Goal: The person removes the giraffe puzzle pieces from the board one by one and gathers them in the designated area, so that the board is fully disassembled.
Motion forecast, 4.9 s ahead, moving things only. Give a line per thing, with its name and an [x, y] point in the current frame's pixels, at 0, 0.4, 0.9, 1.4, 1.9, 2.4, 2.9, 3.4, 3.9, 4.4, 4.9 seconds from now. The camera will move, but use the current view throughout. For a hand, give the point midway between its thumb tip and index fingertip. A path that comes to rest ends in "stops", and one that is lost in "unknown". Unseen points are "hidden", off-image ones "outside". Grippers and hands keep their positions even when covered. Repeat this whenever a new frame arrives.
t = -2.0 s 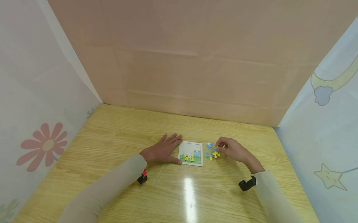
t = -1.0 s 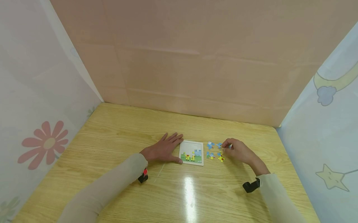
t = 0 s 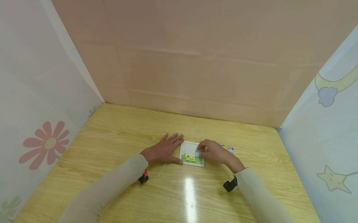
light blue edge puzzle piece: [198, 154] [198, 154] [199, 153] [198, 152] [199, 152] [199, 153] [199, 153] [200, 152] [212, 150] [225, 149] [231, 157]
right hand: [201, 154] [198, 156] [198, 156] [198, 155] [198, 156] [199, 158] [200, 158] [200, 157] [211, 150] [226, 150] [234, 158]

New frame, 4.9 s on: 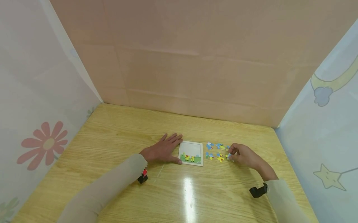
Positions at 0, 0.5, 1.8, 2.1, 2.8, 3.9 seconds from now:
right hand: [233, 158] [233, 158] [191, 156] [187, 157] stops

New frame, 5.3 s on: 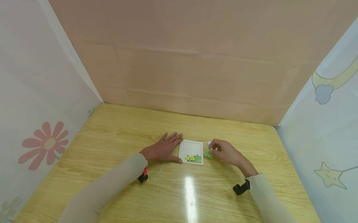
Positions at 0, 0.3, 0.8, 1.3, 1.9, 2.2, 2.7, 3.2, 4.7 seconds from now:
green corner puzzle piece with yellow and red patch: [209, 154] [211, 157] [212, 163] [211, 165] stops
yellow and green giraffe-legs puzzle piece: [190, 158] [190, 158] [190, 158] [190, 158] [190, 158] [190, 158] [189, 159] [189, 159] [217, 158]
right hand: [213, 153] [217, 156] [216, 162] [214, 163] [202, 160] [195, 161] [194, 162] [196, 161] [224, 159]

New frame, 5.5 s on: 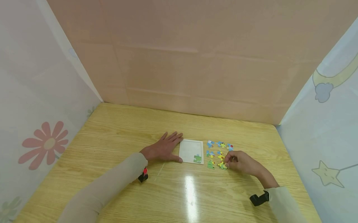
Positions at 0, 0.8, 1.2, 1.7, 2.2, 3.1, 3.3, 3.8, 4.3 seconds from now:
green corner puzzle piece: [197, 159] [197, 159] [197, 159] [197, 159] [198, 157] [199, 155] [201, 154] [217, 156] [233, 162]
right hand: [229, 166] [229, 165] [226, 160] [207, 157] [198, 160] [199, 159] [203, 156] [219, 155] [236, 161]

